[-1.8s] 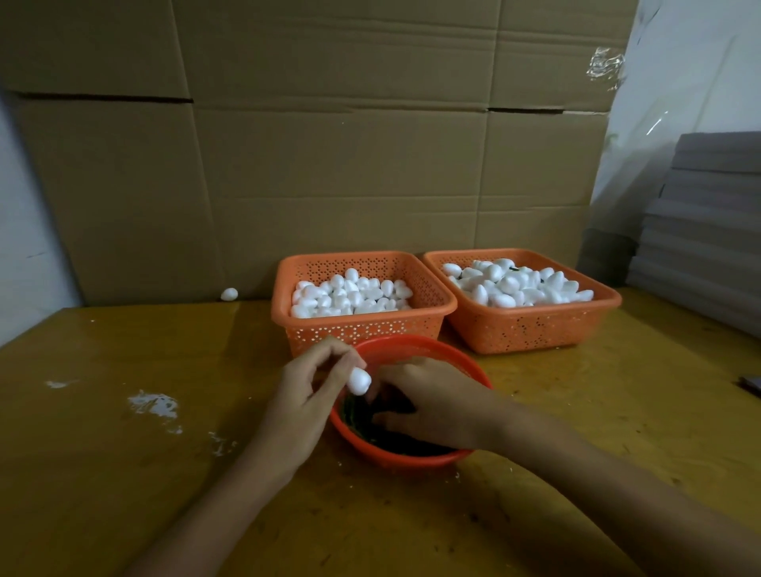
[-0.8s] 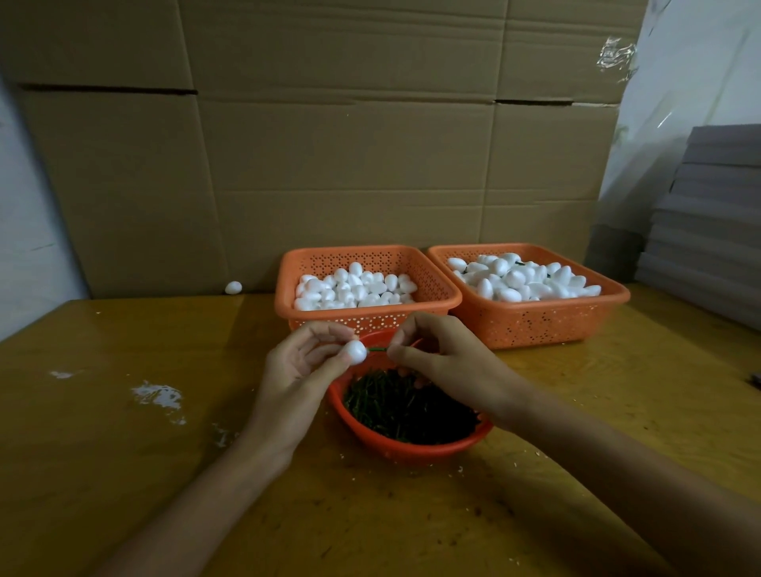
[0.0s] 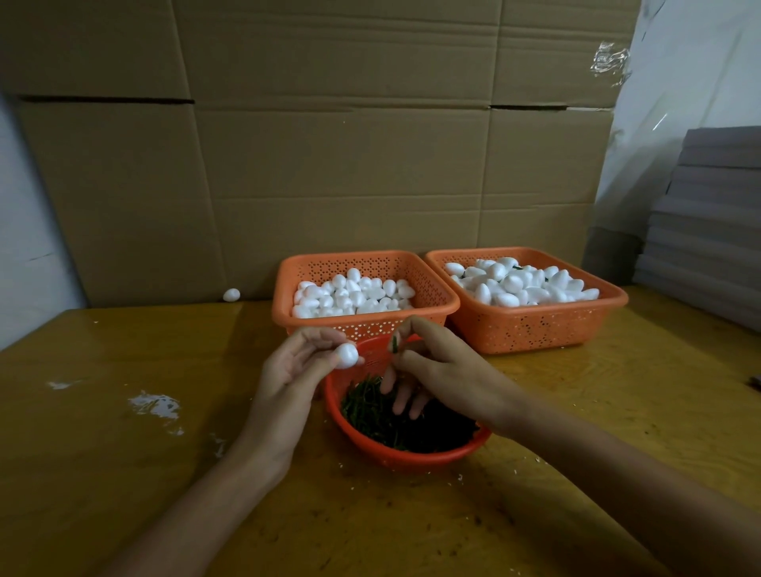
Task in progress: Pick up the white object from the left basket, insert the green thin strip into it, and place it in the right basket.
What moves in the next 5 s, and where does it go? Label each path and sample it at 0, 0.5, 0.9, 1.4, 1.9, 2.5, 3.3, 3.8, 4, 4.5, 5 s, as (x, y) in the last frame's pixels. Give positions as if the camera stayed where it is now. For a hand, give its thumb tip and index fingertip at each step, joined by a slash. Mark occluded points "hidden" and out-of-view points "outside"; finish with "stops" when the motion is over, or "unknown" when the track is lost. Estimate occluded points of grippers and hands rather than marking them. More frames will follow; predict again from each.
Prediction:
white foam egg: (346, 355) (352, 360) (354, 353) (355, 357) (353, 355) (354, 358) (483, 220) hidden hidden hidden hidden
thin green stem: (396, 343) (378, 354) (379, 353) (375, 355) (374, 357) (373, 361) (493, 223) hidden hidden hidden hidden
left hand: (350, 351)/(347, 338) (357, 355)/(354, 341) (354, 357)/(337, 332) (353, 368)/(338, 341) (351, 367)/(332, 348) (350, 372)/(320, 356) (376, 378)/(365, 352) (368, 379)/(361, 356) (365, 378)/(359, 358) (366, 378)/(360, 357) (364, 373)/(357, 350)
right hand: (397, 356)/(396, 352) (389, 353)/(391, 348) (389, 356)/(386, 351) (389, 357)/(383, 351) (386, 359)/(396, 345) (383, 363)/(395, 351) (497, 226)/(503, 224) (386, 263)/(383, 265) (366, 307)/(371, 303) (384, 317)/(366, 318) (379, 313)/(373, 302)

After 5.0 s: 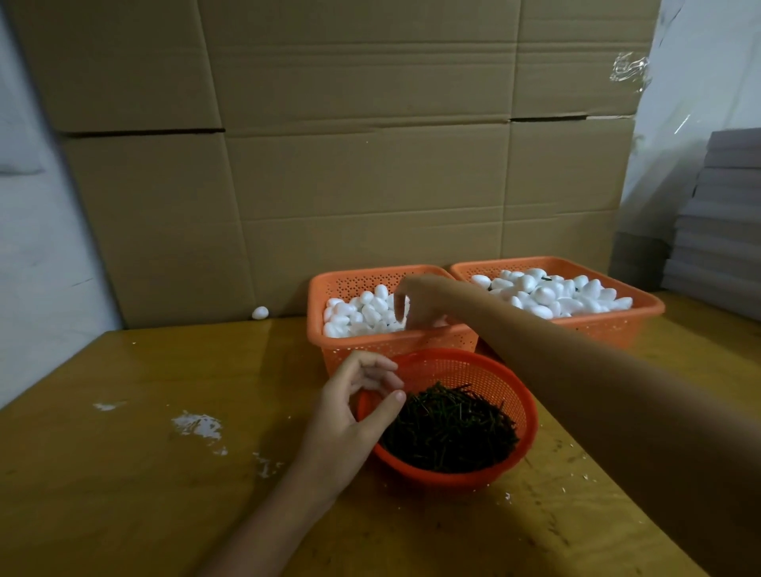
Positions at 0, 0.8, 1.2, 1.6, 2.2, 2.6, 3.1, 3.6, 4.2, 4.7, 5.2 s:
white foam egg: hidden (384, 373) (380, 366) (377, 367) (381, 368) (383, 371) (385, 374) (389, 384) (545, 250) hidden hidden
thin green stem: hidden hidden hidden hidden (413, 395) (411, 353) (404, 372) (408, 384) hidden hidden hidden
left hand: (404, 391)/(396, 368) (401, 374)/(384, 366) (385, 366)/(393, 360) (383, 368)/(391, 367) (390, 373)/(396, 351) (393, 377)/(390, 360) (394, 382)/(395, 361) (410, 389)/(403, 363) (415, 396)/(375, 333) (413, 393)/(383, 347) (412, 396)/(384, 350)
right hand: (409, 328)/(402, 317) (428, 437)/(417, 418) (426, 406)/(413, 388) (416, 400)/(416, 382) (426, 396)/(421, 380) (422, 356)/(415, 347) (416, 373)/(413, 367) (411, 384)/(414, 371) (547, 254)/(550, 259) (404, 292)/(404, 292) (391, 327)/(374, 316)

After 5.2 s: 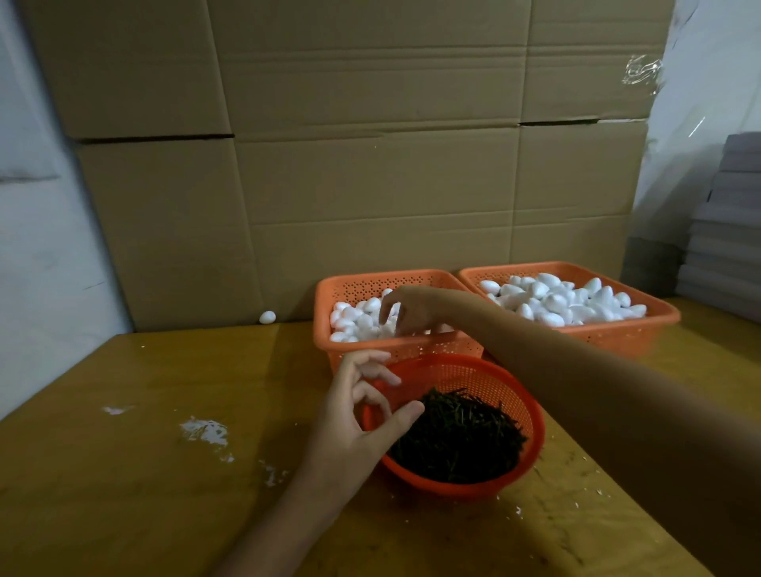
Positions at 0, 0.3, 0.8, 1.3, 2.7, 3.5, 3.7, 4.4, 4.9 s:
white foam egg: hidden (403, 316) (413, 371) (412, 389) (390, 374) (417, 384) (417, 384) hidden hidden
left hand: (420, 406)/(392, 358) (414, 399)/(385, 344) (421, 400)/(413, 356) (420, 395)/(425, 373) (378, 372)/(379, 367) (424, 388)/(428, 365) (426, 392)/(424, 354) (416, 395)/(415, 381) (415, 396)/(414, 383)
right hand: (399, 333)/(381, 322) (395, 327)/(388, 300) (420, 374)/(424, 357) (427, 385)/(416, 402) (432, 375)/(432, 375) (430, 393)/(420, 368) (425, 401)/(418, 371) (582, 250)/(586, 255) (401, 341)/(404, 311)

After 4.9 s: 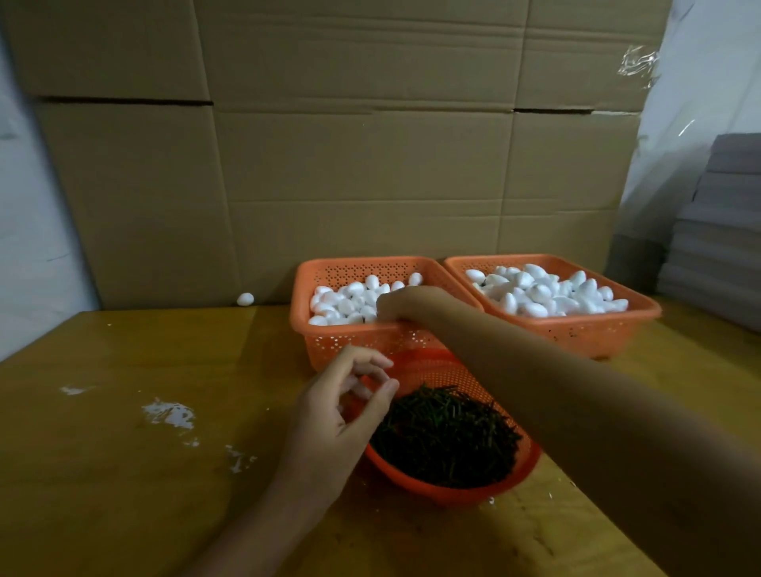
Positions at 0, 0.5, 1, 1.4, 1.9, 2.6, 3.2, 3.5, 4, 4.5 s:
white foam egg: hidden (388, 245) (397, 373) (390, 373) (385, 372) (388, 376) (381, 371) (383, 372) (389, 378) (384, 367)
thin green stem: hidden hidden hidden hidden hidden (417, 397) (428, 390) (430, 383) (424, 378) (426, 362)
left hand: (392, 382)/(392, 368) (400, 387)/(373, 335) (403, 394)/(402, 358) (392, 383)/(395, 360) (390, 386)/(385, 366) (401, 383)/(392, 363) (387, 369)/(374, 356) (387, 373)/(375, 359) (401, 378)/(378, 367) (382, 372)/(380, 348)
right hand: (382, 327)/(388, 297) (392, 245)/(385, 239) (379, 380)/(398, 377) (424, 429)/(413, 414) (424, 411)/(421, 400) (426, 408)/(417, 390) (429, 400)/(438, 387) (430, 398)/(412, 368) (433, 377)/(428, 378) (444, 361)/(444, 357)

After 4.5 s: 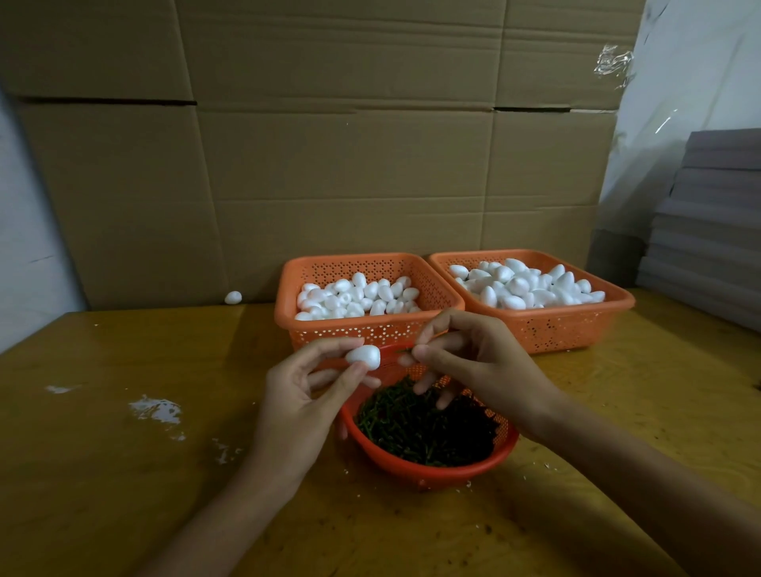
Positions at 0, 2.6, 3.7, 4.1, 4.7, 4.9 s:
left hand: (362, 363)/(360, 341) (377, 380)/(379, 361) (378, 379)/(384, 353) (383, 381)/(383, 356) (378, 387)/(379, 361) (380, 390)/(377, 363)
right hand: (421, 352)/(422, 348) (381, 294)/(365, 272) (422, 419)/(418, 419) (433, 353)/(434, 362) stops

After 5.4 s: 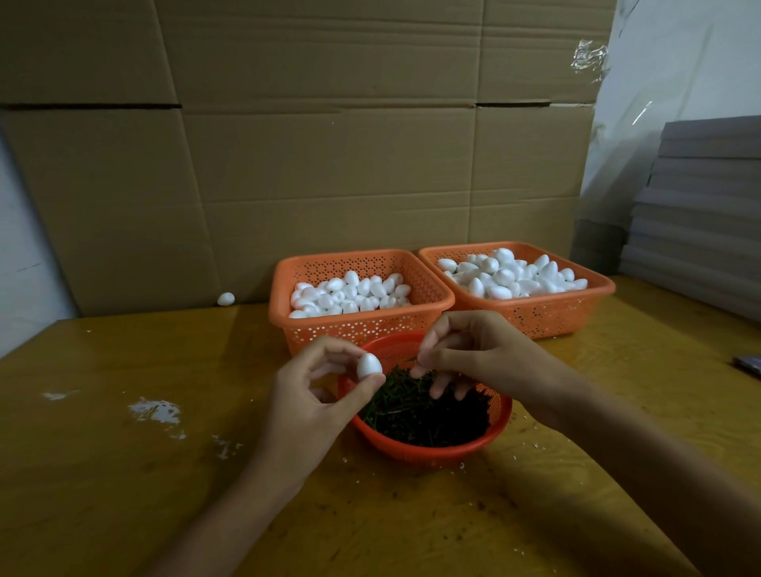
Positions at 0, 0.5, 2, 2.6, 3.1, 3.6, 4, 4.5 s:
white foam egg: (369, 368) (358, 354) (391, 370) hidden hidden hidden hidden hidden
thin green stem: (413, 360) (391, 358) hidden hidden hidden hidden hidden hidden
left hand: (384, 377)/(366, 359) (358, 354)/(352, 339) (399, 379)/(386, 352) (382, 373)/(381, 358) (382, 374)/(383, 362) (382, 375)/(380, 365) (382, 376)/(382, 361) (394, 378)/(381, 339)
right hand: (424, 357)/(424, 357) (408, 364)/(414, 356) (402, 378)/(406, 360) (515, 249)/(525, 254) (395, 243)/(404, 246) (359, 317)/(344, 303) (350, 315)/(360, 315) (365, 371)/(377, 365)

